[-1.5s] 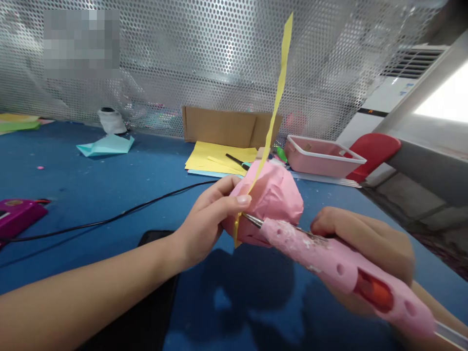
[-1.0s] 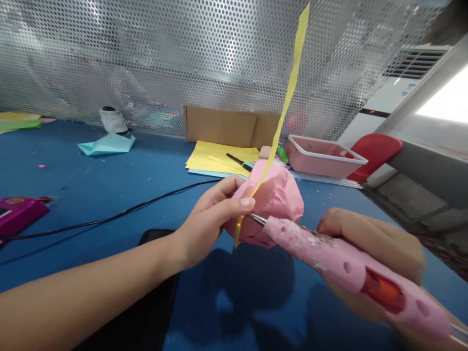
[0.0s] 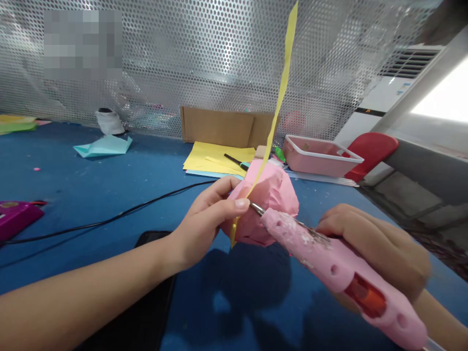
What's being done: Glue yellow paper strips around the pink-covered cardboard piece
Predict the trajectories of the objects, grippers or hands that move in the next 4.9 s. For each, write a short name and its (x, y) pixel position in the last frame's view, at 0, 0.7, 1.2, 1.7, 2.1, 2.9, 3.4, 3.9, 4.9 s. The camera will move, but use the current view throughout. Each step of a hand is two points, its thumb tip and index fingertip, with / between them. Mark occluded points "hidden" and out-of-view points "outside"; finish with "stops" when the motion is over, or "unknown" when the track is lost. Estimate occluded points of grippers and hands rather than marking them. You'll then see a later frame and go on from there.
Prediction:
pink paper-covered cardboard piece: (266, 196) (242, 171) (221, 162) (239, 188) (233, 190) (269, 209) (276, 204) (277, 209) (280, 213)
long yellow paper strip: (278, 111) (331, 111) (193, 103) (217, 173) (216, 174) (231, 199) (240, 190) (256, 195) (256, 200)
pink hot glue gun: (338, 268) (342, 252) (310, 213) (326, 209) stops
left hand: (250, 203)/(246, 203) (252, 211)/(242, 214) (206, 143)/(214, 149) (224, 160)/(236, 152) (220, 166)/(220, 167) (249, 229)/(251, 248) (251, 193)/(255, 186) (253, 198)/(255, 198) (251, 200)/(252, 208)
right hand: (326, 233)/(323, 242) (320, 229)/(318, 230) (330, 212)/(311, 207) (279, 246)/(274, 230) (248, 242)/(257, 235) (298, 244)/(292, 244) (314, 189)/(313, 194) (262, 192)/(266, 193) (265, 198)/(266, 203)

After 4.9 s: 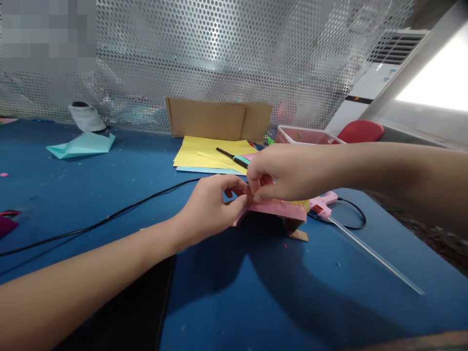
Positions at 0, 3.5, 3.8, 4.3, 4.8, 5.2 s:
pink paper-covered cardboard piece: (274, 211) (264, 209) (264, 209) (265, 208) (268, 205) (269, 207)
long yellow paper strip: (249, 198) (221, 205) (222, 204) (222, 207) (225, 206) (226, 205)
pink hot glue gun: (322, 204) hidden hidden hidden (297, 155) (287, 159)
left hand: (244, 198)/(245, 206) (243, 203)/(229, 201) (243, 203)/(230, 201) (237, 204)/(233, 203) (235, 204)/(237, 202) (238, 203)/(239, 202)

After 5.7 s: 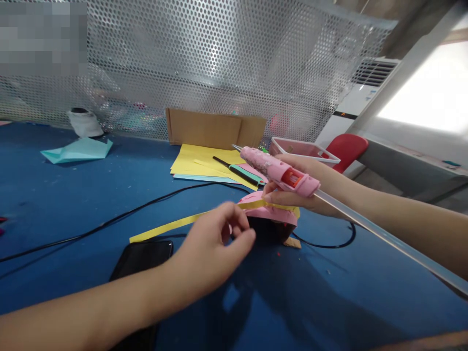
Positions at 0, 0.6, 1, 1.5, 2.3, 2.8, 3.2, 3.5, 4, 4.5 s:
pink paper-covered cardboard piece: (269, 212) (258, 190) (235, 163) (232, 189) (240, 198) (241, 199) (240, 200) (238, 200) (216, 189) (213, 174)
long yellow paper strip: (212, 214) (210, 162) (167, 125) (174, 143) (174, 155) (177, 153) (168, 138) (162, 111) (163, 150) (102, 209)
pink hot glue gun: (279, 172) (292, 150) (300, 159) (320, 182) (296, 245) (296, 248) (295, 253) (292, 257) (342, 226) (317, 220)
left hand: (252, 236)/(246, 236) (237, 176)/(255, 170) (237, 150)/(253, 161) (214, 173)/(222, 185) (219, 201)/(227, 213) (220, 202)/(229, 212) (224, 203)/(227, 212) (220, 203)/(228, 210) (181, 175)/(201, 171) (201, 180)/(205, 173)
right hand: (267, 199)/(269, 184) (258, 184)/(270, 166) (246, 186)/(274, 170) (265, 198)/(268, 205) (276, 237)/(281, 240) (278, 236)/(280, 240) (280, 247)/(275, 242) (281, 248)/(272, 244) (311, 207)/(298, 202) (324, 200)/(312, 210)

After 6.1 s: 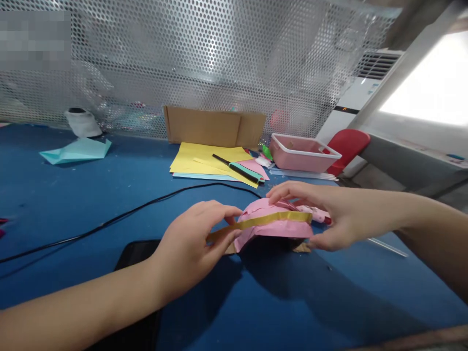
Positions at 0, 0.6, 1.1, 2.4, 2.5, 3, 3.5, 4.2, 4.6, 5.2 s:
pink paper-covered cardboard piece: (274, 222) (275, 228) (277, 231) (279, 233) (279, 233) (278, 232) (279, 225) (257, 153) (248, 160) (240, 178)
long yellow paper strip: (228, 229) (238, 229) (205, 286) (201, 290) (201, 290) (157, 310) (213, 219) (233, 7) (265, 60) (320, 118)
left hand: (241, 228)/(243, 216) (253, 227)/(257, 231) (254, 230)/(254, 238) (260, 229)/(259, 236) (261, 228)/(259, 236) (254, 228)/(255, 223) (278, 244)/(269, 230) (290, 184)/(288, 180) (272, 196)/(272, 189) (248, 212)/(245, 216)
right hand: (309, 247)/(271, 205) (264, 224)/(269, 226) (261, 226)/(266, 224) (267, 226)/(269, 227) (267, 227)/(268, 227) (265, 228)/(270, 228) (267, 208)/(270, 214) (277, 165)/(280, 170) (263, 180)/(274, 187) (253, 205)/(253, 212)

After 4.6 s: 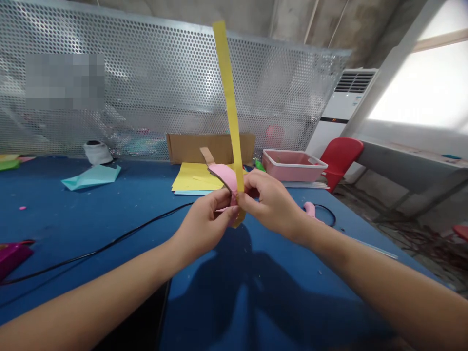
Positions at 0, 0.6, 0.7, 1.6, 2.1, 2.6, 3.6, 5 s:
pink paper-covered cardboard piece: (230, 181) (228, 194) (229, 196) (229, 198) (233, 200) (232, 200) (222, 193) (219, 202)
long yellow paper strip: (233, 119) (280, 148) (284, 154) (269, 163) (271, 167) (272, 176) (261, 157) (263, 187)
left hand: (247, 206)/(249, 201) (236, 221)/(234, 224) (233, 222)/(232, 226) (235, 224)/(226, 232) (237, 228)/(229, 232) (236, 228)/(227, 233) (226, 216)/(218, 219) (225, 225)/(219, 228)
right hand: (242, 195)/(249, 199) (238, 215)/(239, 220) (236, 217)/(237, 224) (235, 216)/(232, 221) (235, 213)/(241, 220) (239, 212)/(238, 216) (297, 204)/(285, 204) unknown

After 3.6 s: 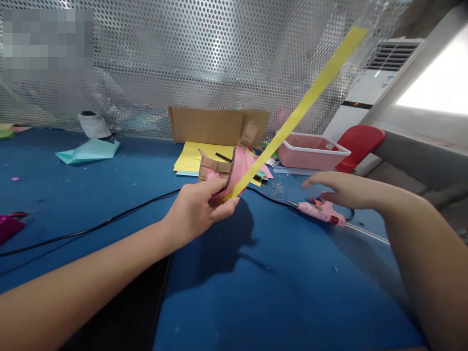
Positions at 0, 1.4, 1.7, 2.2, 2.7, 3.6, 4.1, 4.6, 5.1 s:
pink paper-covered cardboard piece: (231, 173) (226, 183) (228, 186) (229, 187) (228, 186) (227, 186) (225, 185) (227, 183) (238, 174)
long yellow paper strip: (289, 125) (285, 168) (288, 174) (294, 175) (293, 173) (291, 169) (287, 165) (281, 155) (219, 134)
pink hot glue gun: (322, 212) hidden (292, 225) (284, 226) (284, 228) (284, 230) (283, 231) (299, 223) (290, 228)
left hand: (235, 201)/(224, 204) (232, 211)/(225, 214) (234, 213)/(229, 214) (234, 214)/(231, 216) (236, 215)/(231, 217) (236, 213)/(230, 214) (235, 211)/(228, 212) (235, 207)/(221, 215) (218, 168)/(225, 183)

